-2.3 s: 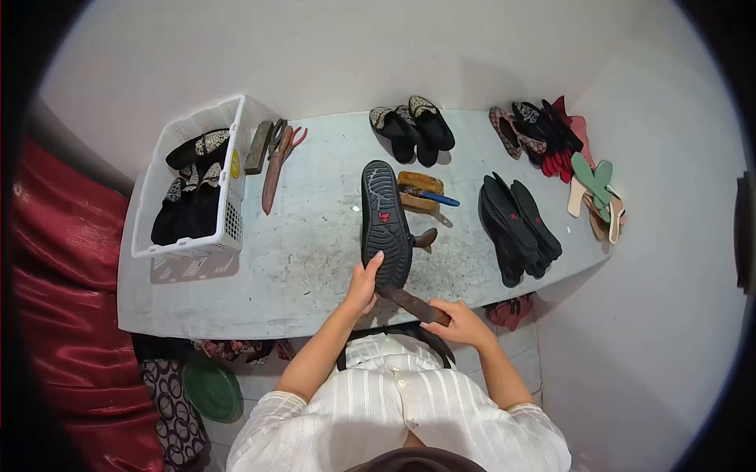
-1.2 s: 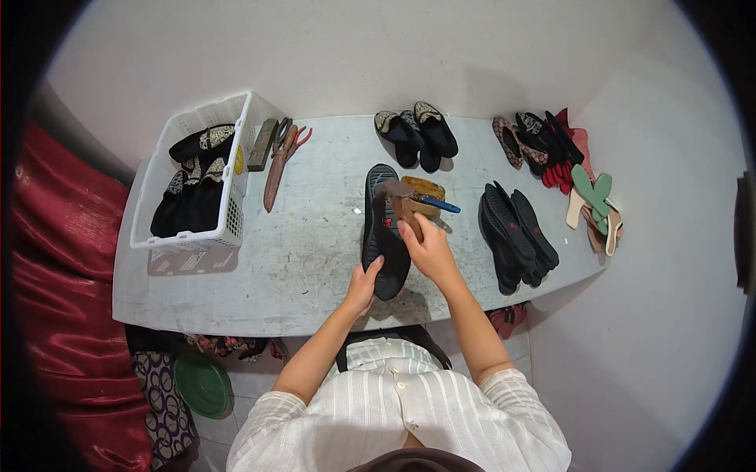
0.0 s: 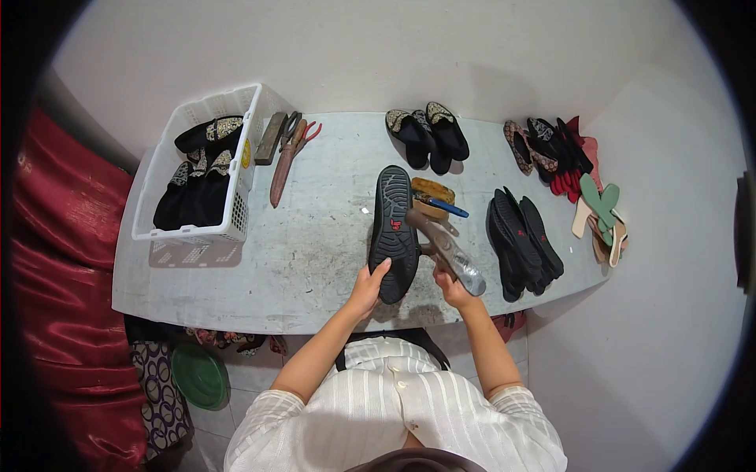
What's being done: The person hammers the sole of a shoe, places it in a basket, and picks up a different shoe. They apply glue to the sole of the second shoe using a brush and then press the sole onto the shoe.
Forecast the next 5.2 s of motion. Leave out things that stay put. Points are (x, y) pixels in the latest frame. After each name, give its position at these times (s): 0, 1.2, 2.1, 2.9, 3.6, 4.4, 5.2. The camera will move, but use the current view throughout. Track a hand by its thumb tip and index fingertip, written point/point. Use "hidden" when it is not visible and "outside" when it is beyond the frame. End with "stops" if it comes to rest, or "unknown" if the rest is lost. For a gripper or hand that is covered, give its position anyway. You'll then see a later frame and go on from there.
hammer with wooden handle: (446, 254) (409, 248) (409, 241) (430, 235) (424, 272) (432, 274) (438, 298)
right hand: (431, 269)/(433, 254) (415, 259)/(422, 254) (417, 240)/(421, 241) (426, 226)/(419, 237) (418, 280)/(425, 282) (431, 294)/(432, 296) (434, 310)/(441, 308)

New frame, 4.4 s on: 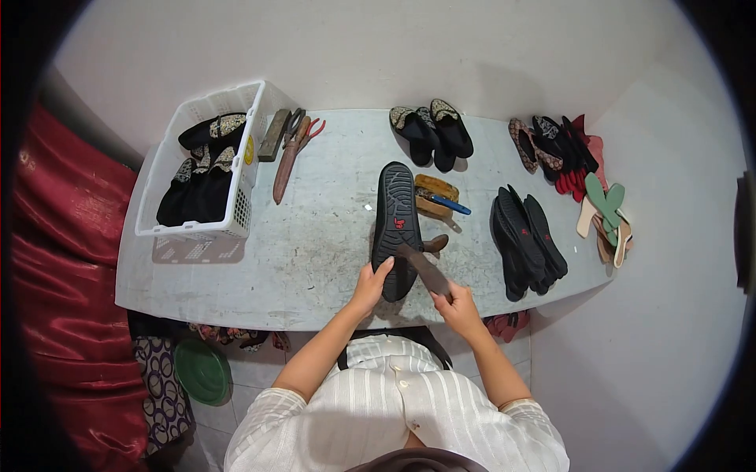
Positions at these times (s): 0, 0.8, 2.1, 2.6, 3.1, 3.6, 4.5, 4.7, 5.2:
black loafer with silver patterned upper: (396, 230) (397, 231) (396, 231) (396, 231) (398, 232) (408, 218) (423, 175) (454, 191) (395, 200)
hammer with wooden handle: (428, 273) (428, 291) (464, 265) (469, 272) stops
left hand: (389, 259)/(396, 261) (388, 259)/(396, 261) (345, 235)/(362, 235) (366, 196)/(360, 189) (405, 179)/(397, 161) (410, 159)/(401, 153) (404, 210)/(406, 149) (420, 253)/(446, 228) (383, 271)/(399, 258)
right hand: (432, 292)/(434, 294) (435, 308)/(442, 307) (465, 279)/(476, 272) (419, 251)/(422, 236) (405, 263)/(420, 220) (425, 237)/(430, 204) (450, 198)/(449, 168) (465, 173)/(465, 159) (423, 176)/(406, 155)

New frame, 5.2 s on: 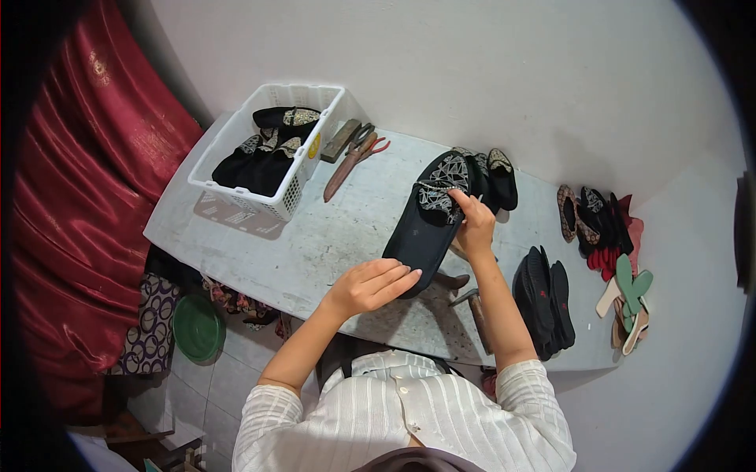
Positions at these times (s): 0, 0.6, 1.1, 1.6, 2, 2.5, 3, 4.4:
black loafer with silver patterned upper: (428, 222) (294, 163) (254, 150) (265, 158) (265, 160) (250, 147) (252, 156) (252, 156)
black loafer with gold upper, no outsole: (462, 155) (462, 155) (462, 155) (462, 155) (462, 155) (462, 155) (462, 155) (480, 163)
left hand: (398, 279)/(415, 271) (253, 209)/(260, 196) (223, 184)/(230, 163) (232, 184)/(243, 164) (229, 179)/(242, 168) (231, 154)/(234, 146) (320, 177)/(317, 175) (406, 195)/(405, 190)
right hand: (460, 211)/(449, 188) (306, 159)/(316, 123) (253, 127)/(261, 127) (264, 141)/(274, 142) (263, 142)/(277, 136) (268, 136)/(272, 132) (382, 185)/(384, 184) (503, 148)/(499, 153)

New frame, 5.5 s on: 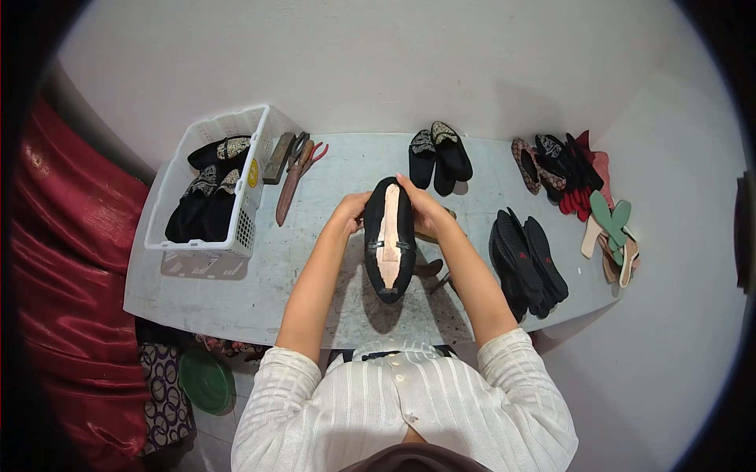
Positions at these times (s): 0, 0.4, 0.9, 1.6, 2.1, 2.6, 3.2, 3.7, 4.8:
black rubber sole: (515, 254) (515, 254) (515, 254) (515, 254) (515, 254) (515, 254) (515, 254) (512, 250) (433, 226)
left hand: (376, 191)/(380, 198) (368, 209)/(378, 215) (363, 248)/(368, 243) (357, 258)/(374, 255) (357, 259)/(381, 258) (360, 255)/(365, 254) (440, 271)/(433, 261) (505, 274)/(502, 266) (449, 228)/(466, 216)
right hand: (398, 175)/(387, 194) (394, 210)/(389, 225) (407, 245)/(395, 249) (401, 255)/(391, 256) (406, 245)/(384, 251) (412, 256)/(404, 257) (486, 288)/(486, 290) (517, 274)/(532, 257) (507, 246)/(484, 244)

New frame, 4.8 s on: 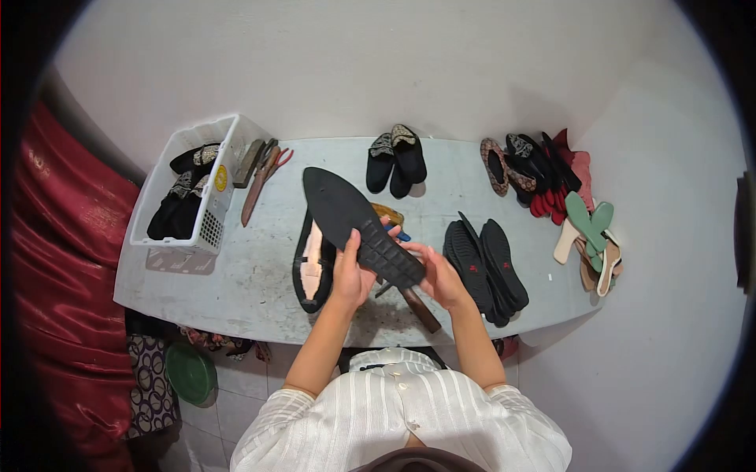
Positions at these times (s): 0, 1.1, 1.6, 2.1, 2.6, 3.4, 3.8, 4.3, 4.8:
black rubber sole: (359, 228) (271, 240) (286, 239) (287, 249) (286, 251) (282, 246) (285, 247) (290, 245) (286, 250)
glue brush with blue handle: (398, 234) (381, 214) (314, 200) (283, 256) (323, 218) (286, 258) (300, 223) (280, 259) (296, 236)
left hand: (353, 229)/(378, 217) (225, 238)/(280, 240) (238, 230)/(293, 247) (240, 234)/(290, 248) (241, 236)/(288, 259) (238, 234)/(282, 254) (245, 236)/(286, 250) stops
right hand: (425, 249)/(402, 245) (379, 213)/(381, 203) (299, 217)/(290, 203) (274, 280)/(259, 268) (291, 256)/(284, 241) (271, 282)/(260, 270) (279, 238)/(271, 231) (265, 280)/(260, 275) (278, 257)/(267, 244)

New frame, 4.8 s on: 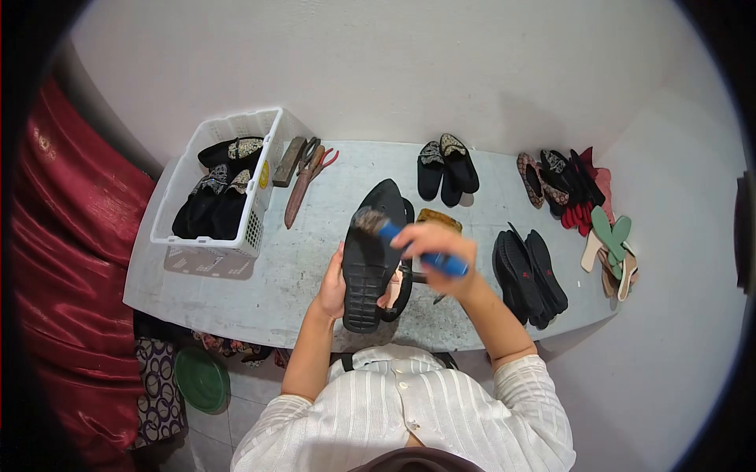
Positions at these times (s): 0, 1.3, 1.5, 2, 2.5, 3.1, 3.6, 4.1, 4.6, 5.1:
black rubber sole: (371, 256) (381, 256) (392, 246) (431, 234) (433, 242) (414, 250) (410, 257) (438, 259) (430, 261) (417, 256)
glue brush with blue handle: (409, 242) (431, 222) (460, 210) (472, 243) (473, 273) (459, 222) (460, 222) (509, 214) (496, 253) (467, 281)
left hand: (336, 241)/(386, 258) (346, 241)/(401, 257) (358, 233)/(412, 245) (390, 223)/(439, 221) (398, 232)/(446, 230) (379, 251)/(426, 240) (370, 259)/(418, 239) (402, 247)/(450, 250) (395, 252)/(445, 256) (380, 250)/(420, 235)
right hand: (406, 265)/(407, 251) (437, 235)/(436, 228) (462, 225)/(465, 214) (473, 261)/(479, 253) (471, 296)/(477, 284) (461, 220)/(458, 216) (461, 217)/(461, 215) (519, 230)/(518, 216) (490, 260)/(498, 250) (466, 310)/(469, 288)

